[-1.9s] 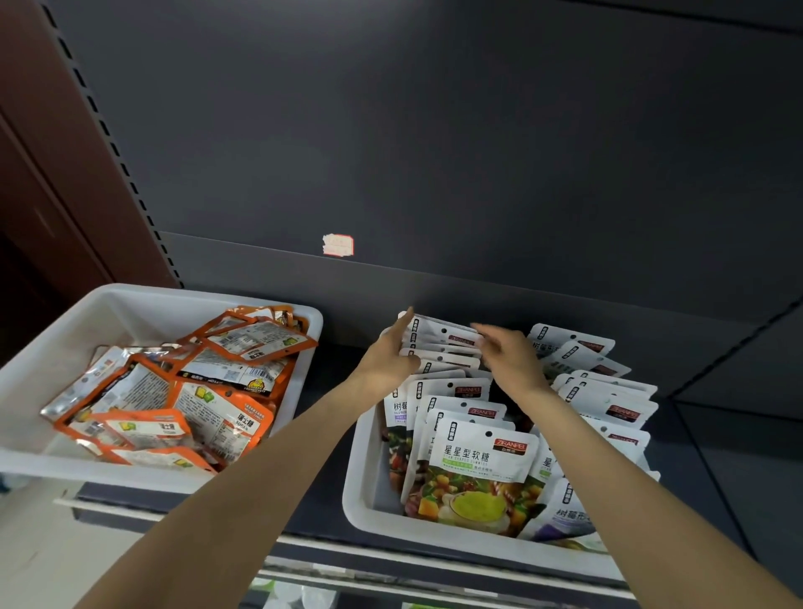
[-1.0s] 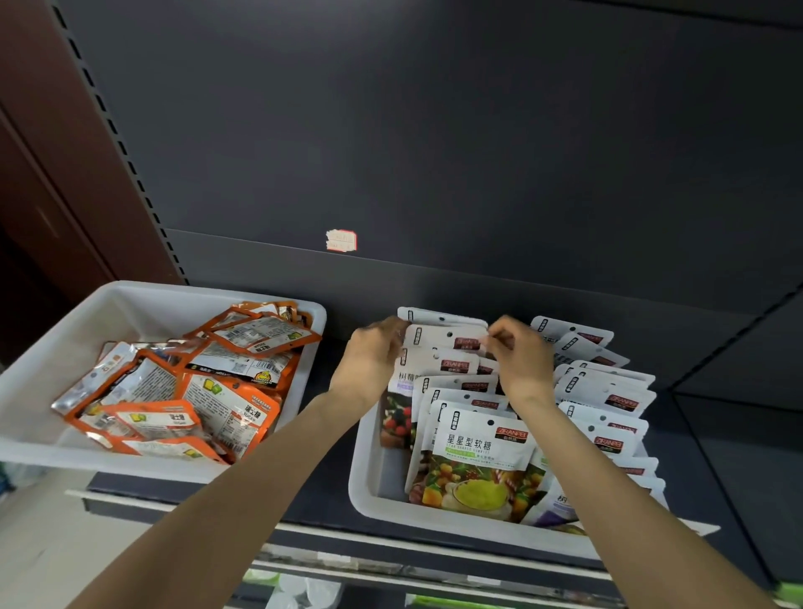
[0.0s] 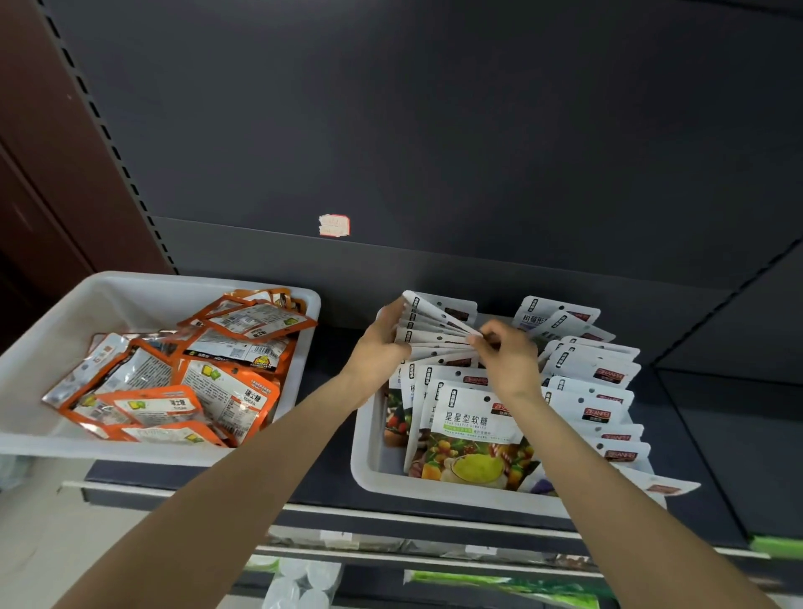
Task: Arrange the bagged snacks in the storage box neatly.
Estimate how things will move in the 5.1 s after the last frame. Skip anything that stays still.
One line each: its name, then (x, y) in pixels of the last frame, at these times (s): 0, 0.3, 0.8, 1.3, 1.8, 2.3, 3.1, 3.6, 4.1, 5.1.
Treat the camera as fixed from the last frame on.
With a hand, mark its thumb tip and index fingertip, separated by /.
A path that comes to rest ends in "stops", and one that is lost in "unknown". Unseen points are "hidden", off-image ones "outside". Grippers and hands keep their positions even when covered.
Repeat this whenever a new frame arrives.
white and green gummy bag: (474, 438) (474, 438) (463, 439) (430, 431) (429, 437) (426, 429) (427, 426) (426, 425) (418, 446) (661, 593)
white and green gummy bag: (652, 486) (652, 486) (652, 486) (652, 486) (652, 486) (652, 486) (652, 486) (652, 486) (652, 486) (630, 487)
left hand: (408, 355)/(415, 305) (406, 360)/(403, 319) (401, 362)/(409, 356) (412, 354)/(415, 336) (401, 353)/(398, 328) (422, 315)/(398, 296) (404, 290)/(398, 281) (402, 306)/(386, 291) (408, 400)/(405, 329) (599, 472)/(574, 443)
right hand: (473, 333)/(476, 342) (470, 347)/(478, 331) (467, 390)/(464, 385) (447, 381)/(498, 347) (452, 382)/(480, 352) (441, 341)/(467, 308) (465, 307)/(482, 296) (464, 313)/(473, 299) (443, 401)/(459, 348) (632, 426)/(602, 420)

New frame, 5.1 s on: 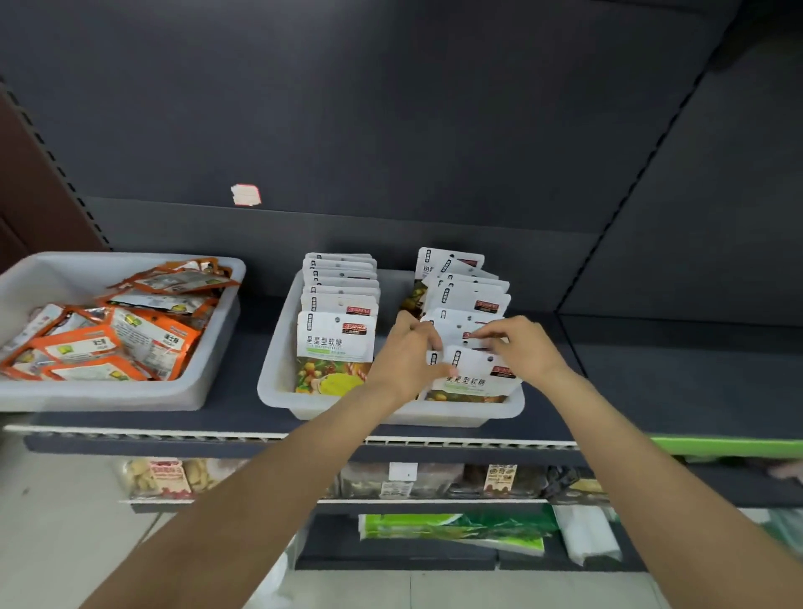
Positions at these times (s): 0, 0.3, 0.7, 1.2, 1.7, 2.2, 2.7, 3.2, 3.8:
row of white snack bags: (339, 308) (339, 308) (339, 308) (339, 308) (339, 308) (339, 306) (338, 330) stops
white and green gummy bag: (477, 377) (460, 374) (348, 364) (334, 359) (322, 358) (329, 360) (322, 374) stops
left hand: (458, 371)/(440, 351) (428, 352)/(426, 346) (314, 345)/(326, 330) (323, 359)/(333, 301) (311, 355)/(324, 312) (333, 372)/(316, 283) (311, 286)/(312, 278) (320, 311)/(311, 264) (313, 308)/(318, 282)
right hand: (491, 336)/(470, 335) (496, 342)/(480, 338) (414, 340)/(403, 308) (348, 340)/(358, 309) (330, 337)/(341, 306) (351, 313)/(348, 316) (355, 291)/(366, 285) (342, 317)/(355, 287) (340, 320)/(353, 290)

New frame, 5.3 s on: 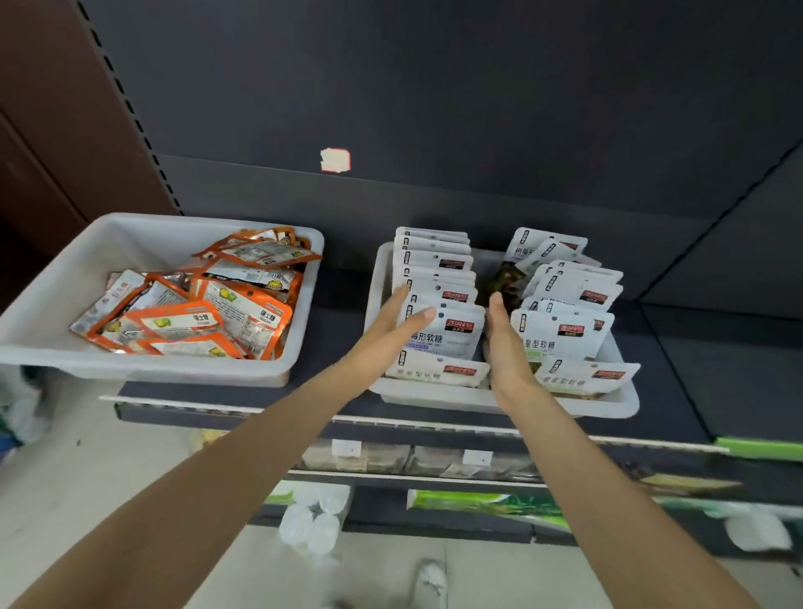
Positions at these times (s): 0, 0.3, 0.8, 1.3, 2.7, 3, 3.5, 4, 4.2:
white and green gummy bag: (435, 370) (428, 356) (430, 351) (428, 363) (438, 373) stops
white preserved plum bag: hidden hidden hidden hidden (438, 298) (439, 299) (428, 283) (435, 296) (438, 292)
left hand: (436, 311)/(419, 287) (404, 282)/(400, 272) (430, 298)/(407, 265) (397, 291)/(393, 298) (419, 327)/(402, 291) (426, 330)/(413, 295) (409, 286)/(392, 262) (423, 278)/(414, 229) (417, 264)/(431, 226)
right hand: (489, 295)/(459, 302) (483, 278)/(448, 285) (474, 291)/(455, 290) (468, 306)/(480, 298) (469, 329)/(474, 303) (460, 336)/(472, 300) (465, 288)/(468, 272) (459, 274)/(471, 264) (484, 278)/(486, 259)

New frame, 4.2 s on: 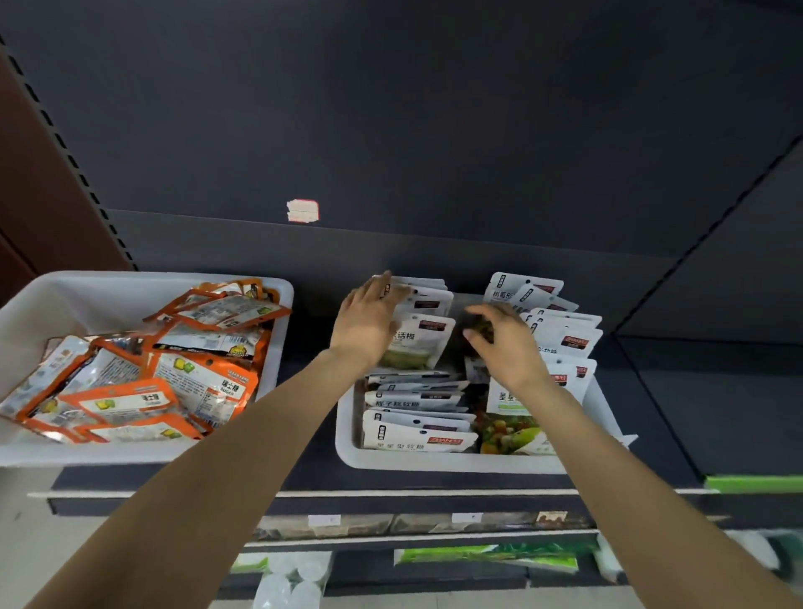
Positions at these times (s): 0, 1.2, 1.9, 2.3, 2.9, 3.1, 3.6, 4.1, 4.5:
white preserved plum bag: (418, 343) (429, 326) (421, 338) (432, 343) (449, 332) (451, 338) hidden hidden hidden
white raspberry gummy bag: hidden (410, 333) (393, 331) (411, 345) (455, 328) (458, 337) (476, 327) (416, 323) (409, 331)
white and green gummy bag: (420, 298) hidden (413, 293) (404, 319) (405, 322) (401, 320) (396, 316) (385, 307) (407, 292)
left hand: (394, 315)/(407, 275) (433, 309)/(439, 295) (372, 307)/(384, 299) (427, 311)/(440, 308) (380, 284)/(387, 282) (373, 276)/(382, 275) (361, 273)/(370, 275) (379, 287)/(388, 285) (372, 313)/(373, 307)
right hand: (465, 330)/(465, 308) (452, 290)/(449, 308) (443, 306)/(440, 313) (452, 314)/(452, 316) (460, 313)/(467, 311) (454, 319)/(452, 318) (479, 295)/(452, 293) (437, 288)/(420, 283) (429, 305)/(420, 287)

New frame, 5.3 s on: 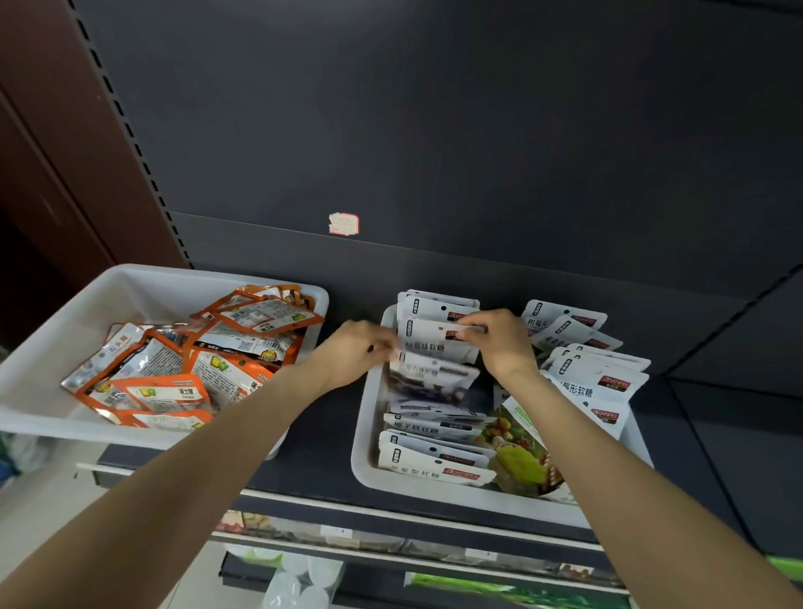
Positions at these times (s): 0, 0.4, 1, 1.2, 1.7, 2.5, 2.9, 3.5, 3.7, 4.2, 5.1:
row of white snack bags: (433, 414) (433, 414) (433, 414) (433, 414) (433, 414) (433, 414) (440, 381) (436, 381) (439, 382) (436, 399) (436, 390)
white and green gummy bag: (434, 468) (434, 468) (434, 468) (434, 468) (434, 468) (434, 468) (434, 468) (434, 468) (434, 468) (434, 468) (428, 451)
white raspberry gummy bag: (438, 342) (455, 328) hidden hidden hidden hidden hidden hidden hidden hidden hidden
white chocolate candy bag: (430, 379) (437, 366) (444, 367) (445, 369) (423, 369) (442, 332) hidden hidden hidden hidden hidden
white and green gummy bag: (521, 450) (521, 450) (521, 450) (546, 442) (498, 382) (433, 375) (435, 370) (431, 374) (435, 374) (437, 378) (443, 356)
left hand: (391, 351)/(397, 353) (412, 319)/(413, 319) (434, 346)/(454, 306) (445, 342)/(456, 310) (430, 337)/(441, 312) (415, 330)/(427, 306) (424, 341)/(409, 297) (431, 310)/(406, 294) (425, 309)/(402, 289) (409, 372)/(416, 349) (424, 360)/(404, 326)
right hand: (462, 327)/(457, 321) (469, 336)/(463, 320) (530, 367)/(524, 349) (550, 391)/(541, 371) (471, 330)/(462, 326) (451, 341)/(443, 337) (449, 341)/(483, 318) (430, 365)/(467, 305) (435, 362)/(479, 304) (482, 378)/(489, 371) (461, 378)/(486, 347)

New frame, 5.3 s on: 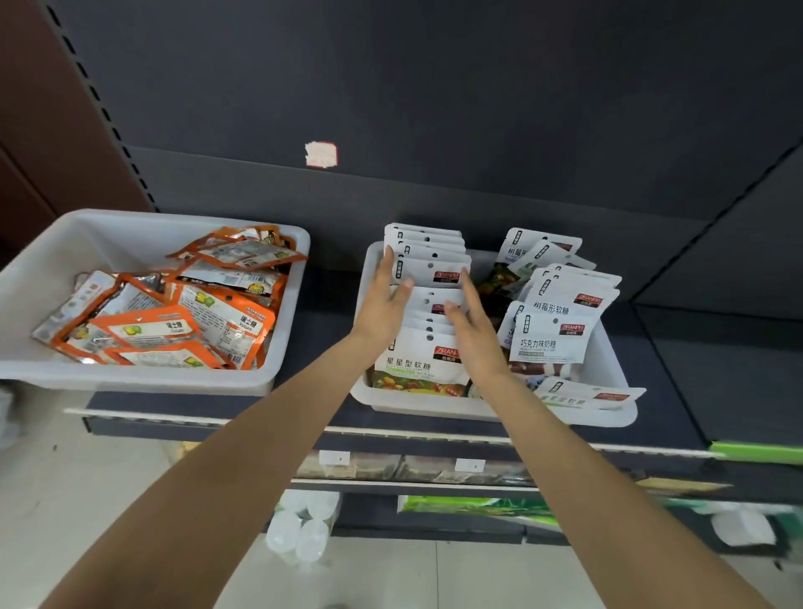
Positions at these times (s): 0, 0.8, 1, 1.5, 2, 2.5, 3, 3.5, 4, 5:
white and green gummy bag: (422, 364) (465, 351) stops
bunch of white snack bags: (558, 316) (546, 319) (533, 322) (518, 352) (519, 357) (517, 355) (521, 364) (527, 367) (515, 372) (509, 388)
white and green gummy bag: (529, 264) (571, 259) (583, 258) (615, 255) (707, 243) stops
white and green gummy bag: hidden hidden hidden (575, 294) (575, 294) (566, 296) (562, 281) (559, 279) (556, 285) (555, 287)
left hand: (415, 279)/(397, 247) (548, 279)/(550, 242) (554, 273)/(552, 260) (528, 301)/(518, 305) (531, 317)/(528, 312) (530, 322)/(536, 319) (533, 330)/(531, 328) (549, 330)/(549, 343) (572, 336)/(559, 304) (551, 349)/(515, 313)
right hand: (447, 300)/(461, 266) (599, 285)/(610, 243) (588, 285)/(582, 267) (560, 265)/(558, 248) (571, 285)/(574, 267) (575, 321)/(547, 290) (566, 262)/(559, 264) (563, 256)/(560, 259) (565, 288)/(555, 268) (564, 280)/(559, 275)

